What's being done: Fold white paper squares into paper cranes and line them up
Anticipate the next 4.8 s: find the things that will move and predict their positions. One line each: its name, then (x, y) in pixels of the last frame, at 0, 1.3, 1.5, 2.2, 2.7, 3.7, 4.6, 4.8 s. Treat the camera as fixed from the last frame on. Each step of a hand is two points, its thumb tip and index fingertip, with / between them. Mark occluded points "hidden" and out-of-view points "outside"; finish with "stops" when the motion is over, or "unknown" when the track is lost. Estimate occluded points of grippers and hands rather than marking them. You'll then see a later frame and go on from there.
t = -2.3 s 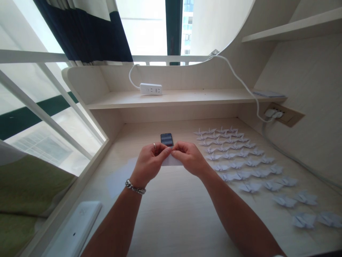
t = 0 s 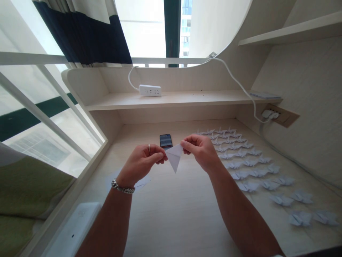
folded white paper: (174, 156) (164, 153) (162, 155) (166, 143) (164, 139) (165, 140) (177, 142) (180, 141)
left hand: (166, 155)/(168, 156) (170, 153)/(169, 150) (168, 151)/(167, 149) (171, 148)/(169, 146) (165, 144)/(163, 145) (167, 146)/(166, 142) (170, 149)/(169, 143) (160, 141)/(158, 137)
right hand: (180, 142)/(181, 146) (170, 152)/(167, 152) (171, 152)/(166, 156) (176, 147)/(170, 144) (169, 151)/(167, 143) (171, 145)/(168, 146) (178, 144)/(174, 141) (181, 143)/(177, 138)

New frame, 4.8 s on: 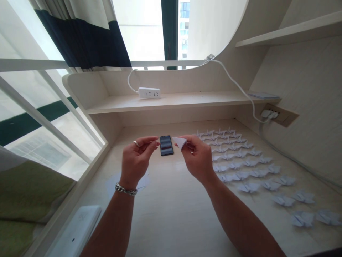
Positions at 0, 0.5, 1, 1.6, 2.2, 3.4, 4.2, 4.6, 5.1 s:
folded white paper: (180, 142) (173, 157) (173, 156) (174, 158) (175, 158) (175, 162) (173, 159) stops
left hand: (159, 143)/(158, 139) (166, 148)/(169, 142) (167, 150)/(171, 142) (168, 151)/(171, 144) (172, 155)/(171, 149) (170, 153)/(171, 150) (169, 152)/(167, 149) (172, 158)/(168, 150) (170, 154)/(166, 151)
right hand: (180, 144)/(177, 139) (174, 153)/(166, 153) (174, 153)/(169, 150) (173, 154)/(169, 152) (173, 153)/(171, 151) (174, 154)/(174, 148) (172, 155)/(171, 147) (173, 153)/(171, 152) (172, 154)/(169, 155)

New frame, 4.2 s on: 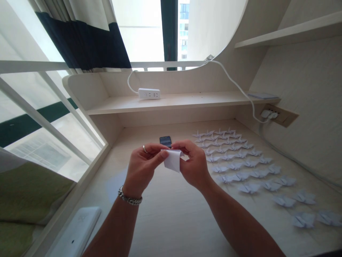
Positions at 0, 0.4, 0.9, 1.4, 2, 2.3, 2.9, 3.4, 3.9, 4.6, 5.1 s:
folded white paper: (173, 160) (174, 159) (173, 158) (175, 156) (176, 161) (176, 161) (178, 155) (178, 156) (177, 154) (175, 156) (173, 159)
left hand: (169, 153)/(167, 149) (172, 159)/(168, 151) (170, 155)/(166, 152) (162, 151)/(162, 149) (174, 160)/(170, 153) (177, 163)/(175, 156) (167, 151)/(169, 150) (172, 159)/(172, 154) (171, 157)/(168, 150) (167, 151)/(166, 150) (168, 153)/(166, 151)
right hand: (172, 155)/(171, 148) (172, 154)/(171, 153) (172, 155)/(169, 156) (174, 153)/(171, 151) (173, 155)/(175, 156) (172, 157)/(175, 156) (173, 155)/(176, 147) (171, 156)/(166, 151) (169, 154)/(163, 154) (175, 154)/(174, 146) (176, 156)/(172, 152)

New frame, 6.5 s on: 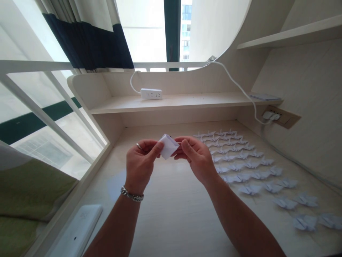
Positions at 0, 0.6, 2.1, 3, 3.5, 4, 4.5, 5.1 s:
folded white paper: (168, 146) (171, 149) (172, 152) (172, 153) (174, 149) (175, 149) (183, 153) (188, 158)
left hand: (163, 145)/(160, 145) (172, 151)/(170, 145) (172, 152)/(172, 144) (174, 152)/(171, 145) (178, 154)/(175, 154) (177, 154)/(174, 160) (184, 161)/(183, 164) (187, 166)/(186, 167)
right hand: (179, 144)/(174, 142) (175, 150)/(175, 139) (172, 148)/(171, 144) (173, 147)/(172, 146) (178, 142)/(178, 143) (174, 146)/(176, 144) (183, 160)/(186, 151) (190, 148)/(194, 144)

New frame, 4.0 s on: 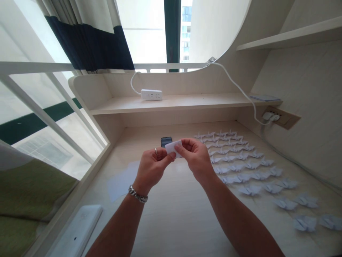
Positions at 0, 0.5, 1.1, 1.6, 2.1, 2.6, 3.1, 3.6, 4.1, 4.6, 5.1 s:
folded white paper: (174, 149) (182, 154) (187, 159) (181, 153) (181, 153) (181, 156) (181, 151) (181, 151) (182, 149) (180, 152) (173, 146)
left hand: (177, 154)/(173, 161) (184, 162)/(183, 165) (186, 166)/(185, 168) (184, 161)/(182, 165) (180, 155)/(179, 167) (174, 149)/(175, 160) (184, 159)/(181, 167) (183, 159)/(179, 169) (181, 156)/(180, 165) (182, 157)/(179, 162) (177, 152)/(174, 159)
right hand: (174, 147)/(176, 144) (183, 161)/(185, 151) (190, 148)/(193, 145) (181, 154)/(184, 145) (179, 152)/(185, 142) (179, 152)/(183, 144) (180, 149)/(185, 141) (178, 149)/(184, 140) (181, 147)/(186, 139) (178, 150)/(183, 141) (174, 154)/(179, 141)

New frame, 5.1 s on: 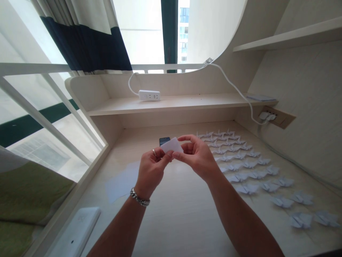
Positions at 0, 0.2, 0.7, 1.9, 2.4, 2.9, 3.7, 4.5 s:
folded white paper: (172, 146) (171, 144) (170, 145) (168, 143) (169, 148) (167, 153) (165, 151) (168, 156)
left hand: (175, 152)/(172, 159) (173, 151)/(172, 157) (174, 153)/(173, 158) (171, 150)/(168, 155) (174, 152)/(171, 158) (169, 148)/(167, 149) (166, 147)/(163, 148) (167, 149)/(164, 148)
right hand: (172, 154)/(177, 141) (172, 152)/(177, 143) (175, 147)/(182, 140) (168, 153)/(175, 142) (178, 145)/(186, 135) (172, 148)/(174, 146) (167, 150)/(170, 153) (173, 152)/(172, 153)

